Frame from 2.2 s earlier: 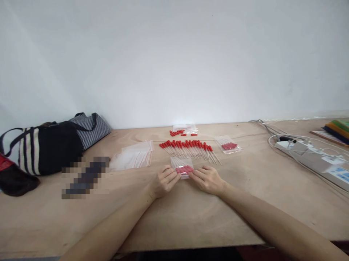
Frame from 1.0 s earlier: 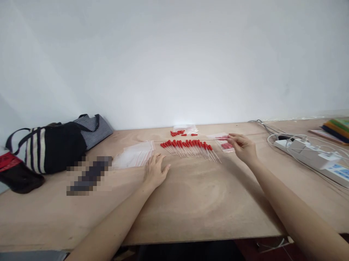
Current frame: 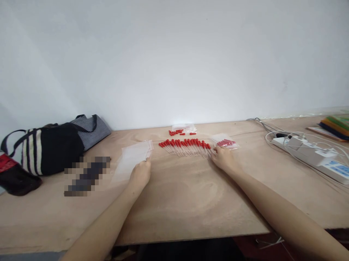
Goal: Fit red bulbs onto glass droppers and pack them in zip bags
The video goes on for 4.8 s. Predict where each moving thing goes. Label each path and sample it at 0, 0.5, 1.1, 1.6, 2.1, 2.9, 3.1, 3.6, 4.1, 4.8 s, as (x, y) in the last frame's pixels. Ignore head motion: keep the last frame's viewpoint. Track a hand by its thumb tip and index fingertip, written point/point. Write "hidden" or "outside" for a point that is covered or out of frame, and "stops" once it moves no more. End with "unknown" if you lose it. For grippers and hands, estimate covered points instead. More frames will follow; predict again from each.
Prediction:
clear zip bag with red seal: (133, 161) (163, 166) (181, 168) (182, 169) (182, 169) (180, 168) (179, 168) (181, 168) stops
clear zip bag with red seal: hidden (158, 165) (160, 165) (166, 167) (155, 160) (147, 158) stops
glass dropper with red bulb: (212, 151) (211, 150) (209, 151) (204, 161) (208, 157) (188, 168) (186, 169) (185, 171) (182, 173) (182, 173)
left hand: (145, 168)/(150, 164) (176, 180)/(178, 161) (175, 170)/(181, 162) (156, 160)/(152, 155) (168, 164)/(168, 153) (187, 178)/(182, 158) (187, 178)/(184, 159) (183, 178)/(185, 168) (171, 182)/(174, 167) (172, 177)/(177, 172)
right hand: (214, 153)/(213, 151) (213, 153)/(210, 153) (208, 153)/(209, 147) (203, 162)/(206, 147) (207, 153)/(213, 147) (194, 167)/(195, 162) (192, 171)/(192, 167) (192, 169)/(192, 167) (190, 170)/(188, 170) (209, 151)/(211, 150)

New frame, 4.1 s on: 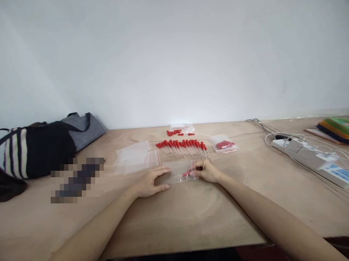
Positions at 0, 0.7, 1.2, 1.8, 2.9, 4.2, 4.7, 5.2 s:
glass dropper with red bulb: (207, 152) (207, 152) (206, 151) (207, 156) (181, 174) hidden hidden hidden
glass dropper with red bulb: hidden hidden hidden hidden (207, 151) (210, 149) (207, 158) (200, 163)
right hand: (189, 173)/(188, 173) (209, 152)/(211, 152) (203, 148)/(204, 146) (205, 154)/(211, 149) (185, 171)/(189, 173) (206, 147)/(207, 146) (206, 156)/(213, 147) (199, 160)/(205, 158)

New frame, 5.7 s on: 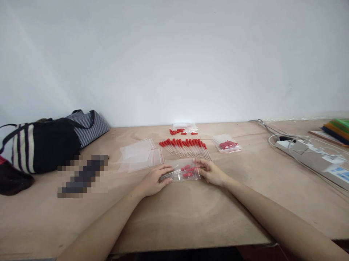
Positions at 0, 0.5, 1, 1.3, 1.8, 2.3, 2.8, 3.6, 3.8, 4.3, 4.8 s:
glass dropper with red bulb: (207, 150) (207, 150) (207, 150) (207, 150) (210, 148) (210, 158) (195, 165) (181, 167) hidden hidden hidden
right hand: (193, 170)/(192, 166) (189, 167)/(193, 171) (197, 163)/(199, 165) (208, 152)/(210, 152) (207, 149)/(208, 148) (208, 155)/(213, 151) (200, 159)/(203, 159) (190, 164)/(192, 163) (188, 166)/(191, 163) (207, 151)/(206, 150) (202, 147)/(205, 146)

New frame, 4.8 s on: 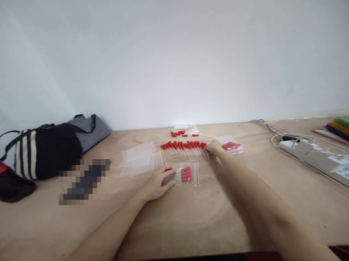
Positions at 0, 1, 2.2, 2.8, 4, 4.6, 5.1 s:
glass dropper with red bulb: (207, 150) (208, 163) (189, 166) (184, 169) hidden hidden hidden
left hand: (174, 182)/(177, 172) (175, 181)/(178, 172) (176, 181)/(176, 170) (176, 181)/(177, 170) (175, 181)/(177, 171) (182, 184)/(187, 176) (182, 185)/(186, 178)
right hand: (204, 149)/(206, 147) (208, 160)/(215, 155) (194, 165)/(193, 164) (191, 165)/(193, 159) (194, 174)/(194, 167) (196, 173)/(195, 171) (191, 176)/(188, 170)

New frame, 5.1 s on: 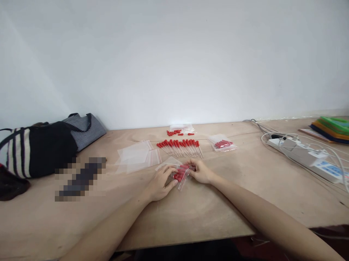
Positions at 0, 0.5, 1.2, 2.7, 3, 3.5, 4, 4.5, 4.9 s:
left hand: (176, 181)/(180, 174) (177, 181)/(182, 170) (168, 173)/(176, 166) unknown
right hand: (185, 172)/(183, 167) (188, 170)/(186, 169) (202, 182)/(195, 179) (189, 178)/(191, 179) (188, 177)/(191, 178) (186, 180)/(186, 180) (181, 182)/(184, 182) (179, 182)/(180, 183) (181, 177)/(181, 177)

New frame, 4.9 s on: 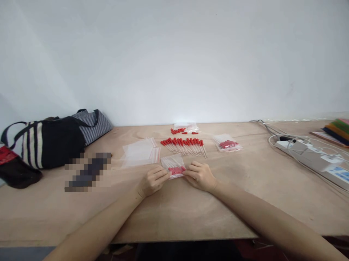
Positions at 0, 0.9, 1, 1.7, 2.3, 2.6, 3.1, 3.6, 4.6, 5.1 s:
clear zip bag with red seal: (174, 166) (175, 166) (174, 166) (177, 170) (224, 140) (220, 140) stops
clear zip bag with red seal: (143, 156) (143, 156) (143, 156) (143, 156) (143, 156) (143, 156) (142, 153) (158, 166) (173, 169) (173, 169)
glass dropper with red bulb: hidden hidden hidden (203, 147) (203, 147) (203, 147) (203, 147) (204, 143) (202, 158) (185, 172)
left hand: (168, 177)/(174, 176) (175, 179)/(177, 179) (173, 179)/(176, 179) (180, 189)/(178, 184) (171, 173)/(172, 174) (170, 172)/(172, 173) (153, 162)/(151, 156) (166, 176)/(167, 176) (188, 185)/(185, 158) (187, 180)/(185, 157)
right hand: (184, 175)/(184, 175) (184, 178)/(185, 179) (187, 176)/(186, 177) (194, 174)/(188, 176) (230, 140)/(231, 141) (227, 144)/(225, 142) (205, 148)/(206, 145) (203, 142)/(203, 139) (201, 155)/(206, 150) (189, 174)/(189, 170)

